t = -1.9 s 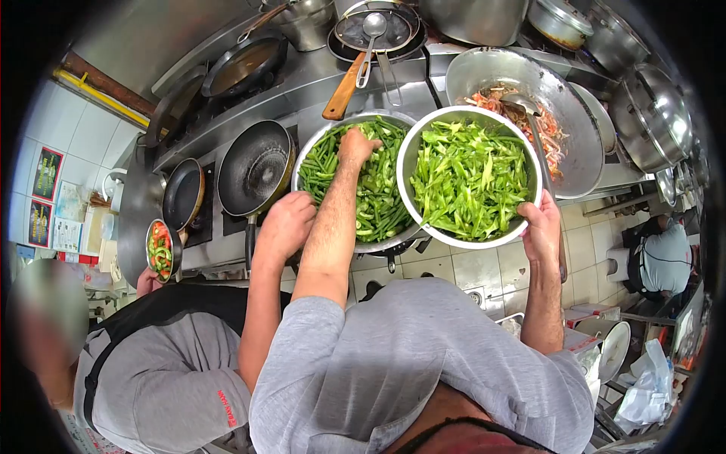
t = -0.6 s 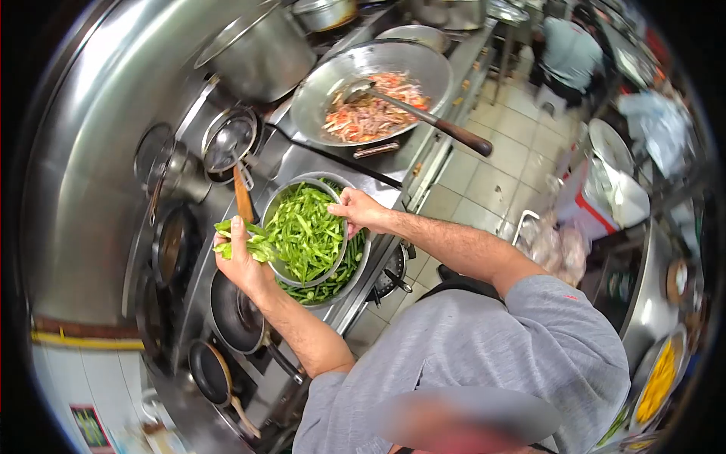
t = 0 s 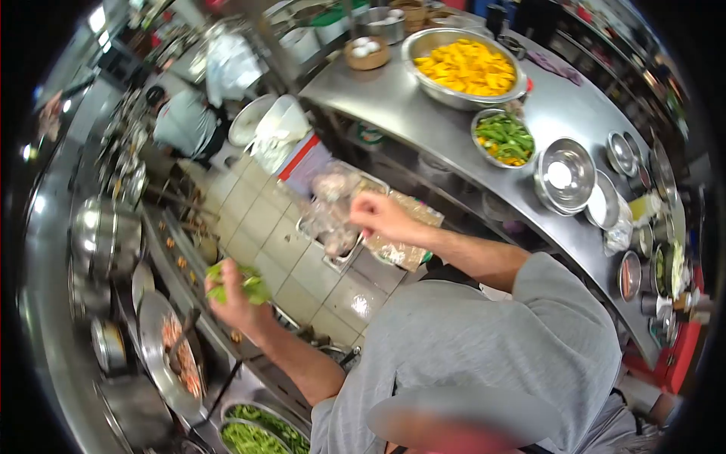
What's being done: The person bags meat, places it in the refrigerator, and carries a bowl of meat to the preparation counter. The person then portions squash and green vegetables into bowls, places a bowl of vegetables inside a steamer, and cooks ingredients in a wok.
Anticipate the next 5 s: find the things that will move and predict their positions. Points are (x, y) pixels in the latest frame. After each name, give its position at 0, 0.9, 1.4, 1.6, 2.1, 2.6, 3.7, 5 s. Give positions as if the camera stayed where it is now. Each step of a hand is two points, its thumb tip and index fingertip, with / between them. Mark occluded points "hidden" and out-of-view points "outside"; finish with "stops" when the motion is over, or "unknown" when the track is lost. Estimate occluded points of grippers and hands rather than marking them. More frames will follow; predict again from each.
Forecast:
handful of green gourd slices: (236, 284) (520, 123) hidden hidden hidden hidden hidden hidden
small steel bowl of mixed vegetables: (503, 138) (503, 138) (506, 143) (503, 153) (417, 178) (278, 203) (170, 196) (140, 159)
domed steel steamer lid: (91, 236) (91, 236) (91, 236) (91, 236) (91, 236) (91, 236) (91, 236) (95, 220)
left hand: (227, 264)/(227, 266) (526, 129)/(516, 109) (513, 129)/(504, 113) (507, 129)/(500, 114) (395, 129)/(399, 133) (240, 194)/(239, 187) (114, 273)/(110, 279) (72, 221)/(71, 224)
right hand: (351, 218)/(354, 217) (514, 169)/(515, 166) (513, 166)/(518, 151) (511, 180)/(516, 162) (446, 195)/(439, 171) (296, 212)/(292, 190) (173, 189)/(170, 186) (136, 147)/(134, 148)

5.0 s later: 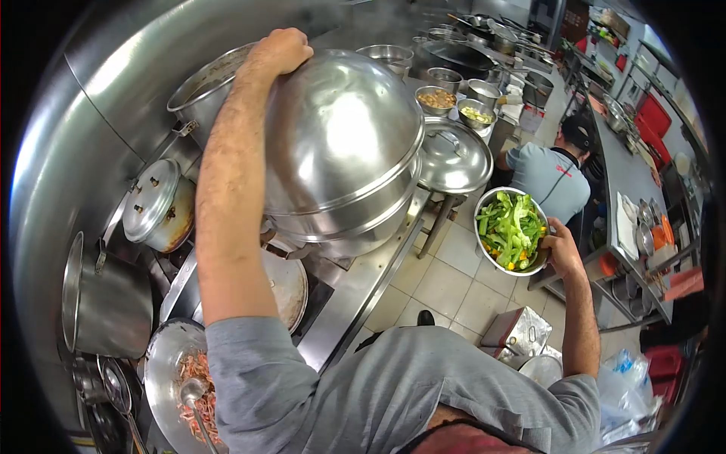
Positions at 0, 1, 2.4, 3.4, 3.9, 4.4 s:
small steel bowl of mixed vegetables: (513, 232) (375, 105) hidden hidden hidden hidden
domed steel steamer lid: (340, 131) (237, 96) (398, 188) stops
left hand: (302, 50)/(297, 48) (134, 80)/(139, 76) (310, 51)/(311, 39) (579, 300)/(606, 269) outside (550, 416)/(565, 404)
right hand: (544, 243)/(540, 222) (404, 86)/(388, 76) (601, 434)/(606, 435) outside outside unknown

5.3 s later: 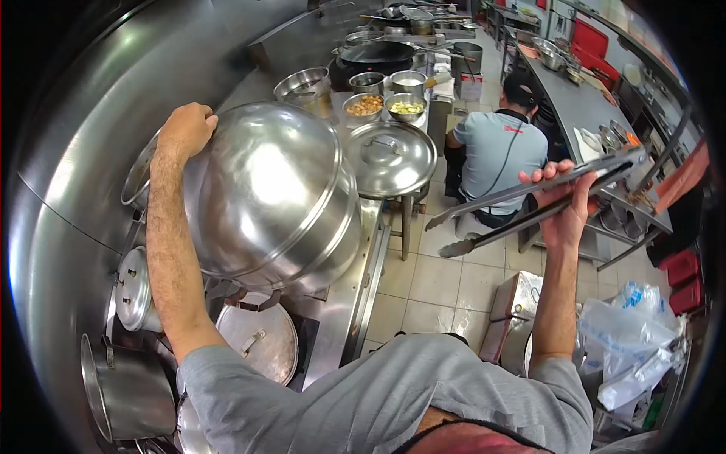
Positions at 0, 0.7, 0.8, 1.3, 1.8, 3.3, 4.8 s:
domed steel steamer lid: (263, 187) (180, 186) (175, 191) (151, 215) (167, 208) (373, 294) (373, 294)
long metal tongs: (539, 202) (381, 44) (344, 46) (277, 76) (285, 64) hidden hidden
bamboo steamer basket of meat: hidden (280, 143) (280, 143) (280, 143) (275, 125) outside hidden
left hand: (213, 117)/(207, 118) (100, 181)/(99, 173) (96, 186)/(95, 179) (85, 208)/(83, 201) (88, 200)/(86, 194) (411, 161)/(412, 132) unknown
right hand: (596, 176)/(562, 165) outside outside (252, 68)/(267, 74) (266, 23)/(273, 32) unknown

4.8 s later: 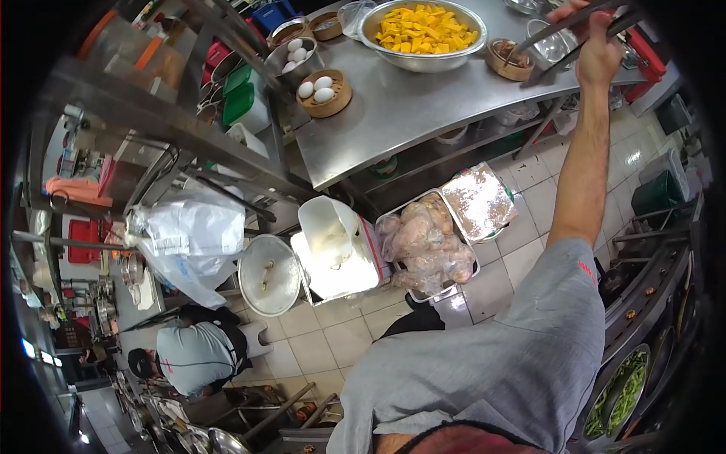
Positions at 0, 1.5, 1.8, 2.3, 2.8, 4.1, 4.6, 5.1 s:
long metal tongs: hidden (300, 230) (281, 245) (273, 279) (261, 289) (299, 285) (262, 251) (277, 235)

